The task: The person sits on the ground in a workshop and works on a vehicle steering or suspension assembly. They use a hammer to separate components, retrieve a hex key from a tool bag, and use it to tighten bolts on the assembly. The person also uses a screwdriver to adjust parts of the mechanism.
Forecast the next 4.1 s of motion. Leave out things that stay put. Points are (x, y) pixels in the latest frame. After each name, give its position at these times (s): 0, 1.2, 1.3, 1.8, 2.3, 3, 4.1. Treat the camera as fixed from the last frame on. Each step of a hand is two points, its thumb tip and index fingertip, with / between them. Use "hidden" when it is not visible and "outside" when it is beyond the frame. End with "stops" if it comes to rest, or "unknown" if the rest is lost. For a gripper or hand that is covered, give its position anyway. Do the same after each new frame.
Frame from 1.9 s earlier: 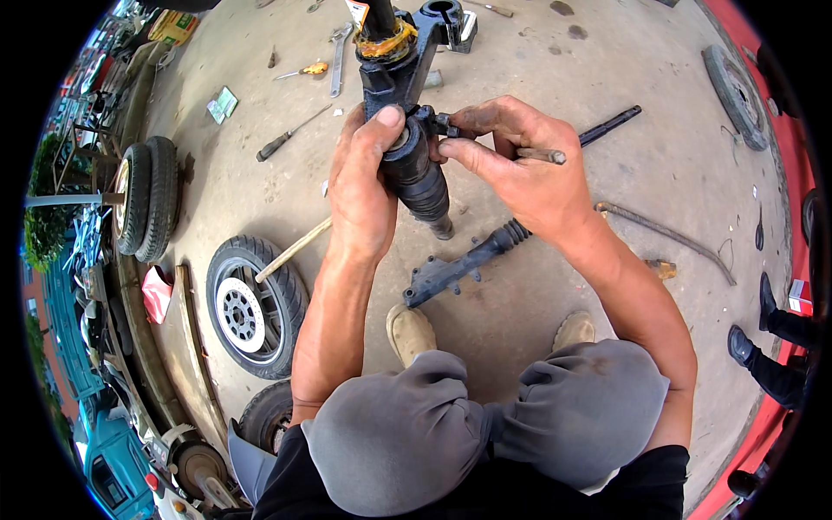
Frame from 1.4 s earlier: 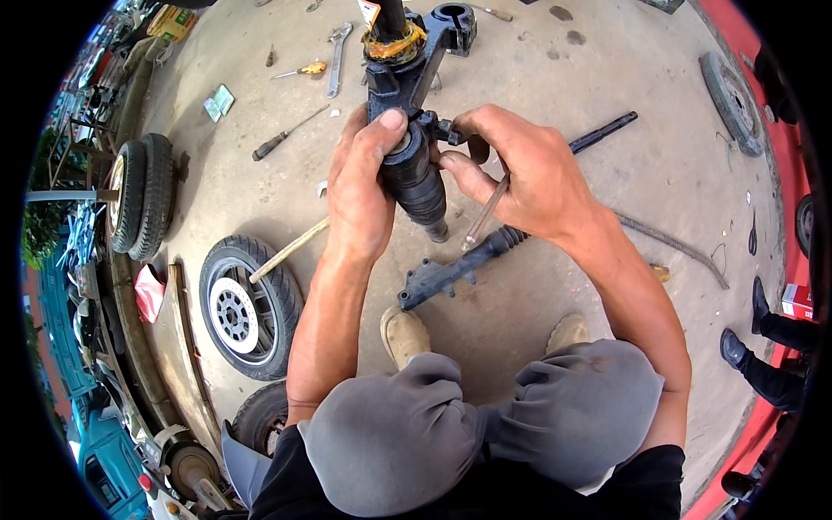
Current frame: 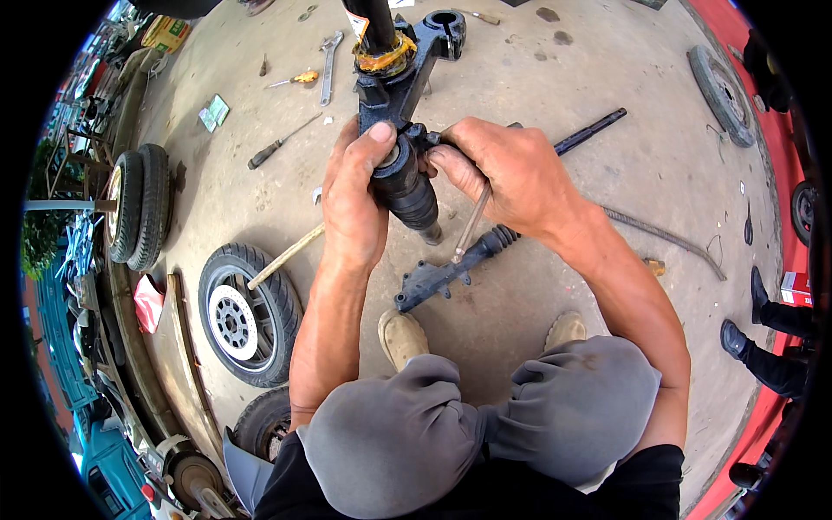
black fork and steering stem assembly: (389, 125) (385, 116) (385, 117) (385, 122) (390, 115) (399, 109) (392, 115)
long silver hex key: (477, 212) (501, 156) (504, 154) (507, 166) (505, 168) (511, 155) (504, 160)
left hand: (379, 124)/(397, 120) (376, 113)/(395, 113) (377, 112)/(397, 114) (372, 115)/(409, 105) (372, 107)/(415, 106) (390, 99)/(413, 104) (382, 113)/(405, 110)
right hand: (436, 163)/(465, 156) (511, 169)/(502, 167) (516, 162)/(505, 157) (513, 154)/(520, 145) (518, 192)/(511, 147) (526, 192)/(525, 149) (522, 185)/(516, 168)

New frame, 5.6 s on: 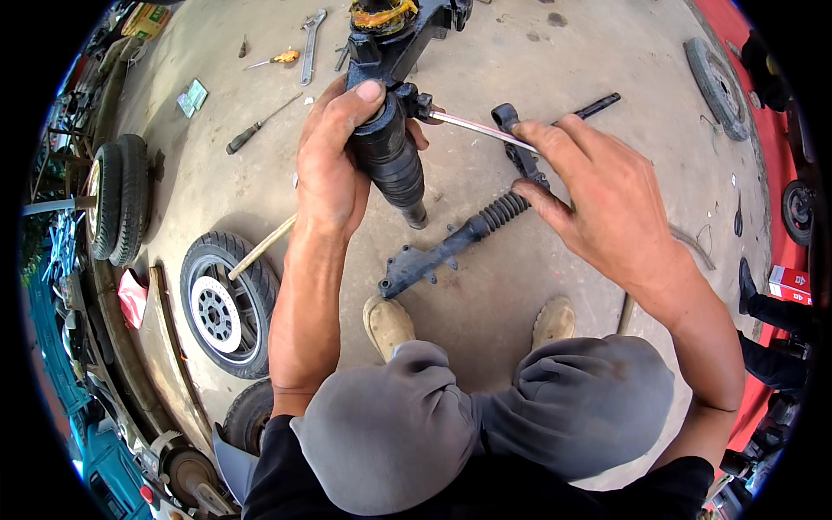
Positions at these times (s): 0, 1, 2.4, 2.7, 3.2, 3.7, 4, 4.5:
long silver hex key: (503, 136) (502, 164) (505, 156) (495, 165) (498, 162) (499, 165) (485, 139) (497, 148)
left hand: (363, 89)/(394, 90) (366, 86)/(412, 83) (373, 87)/(407, 82) (367, 87)/(406, 80) (371, 86)/(416, 81) (371, 86)/(411, 81) (372, 80)/(397, 82) (362, 82)/(403, 78)
right hand: (504, 193)/(516, 140) (507, 206)/(504, 171) (529, 153)/(503, 170) (511, 187)/(510, 147) (510, 191)/(489, 192) (513, 183)/(484, 189) (519, 179)/(510, 127) (517, 175)/(514, 147)

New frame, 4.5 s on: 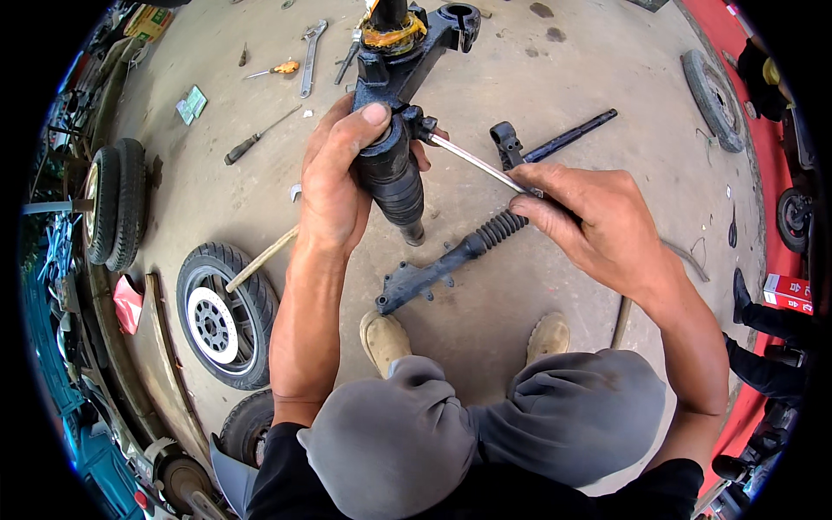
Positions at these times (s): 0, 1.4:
right hand: (517, 203)/(514, 174) (532, 204)/(530, 167)

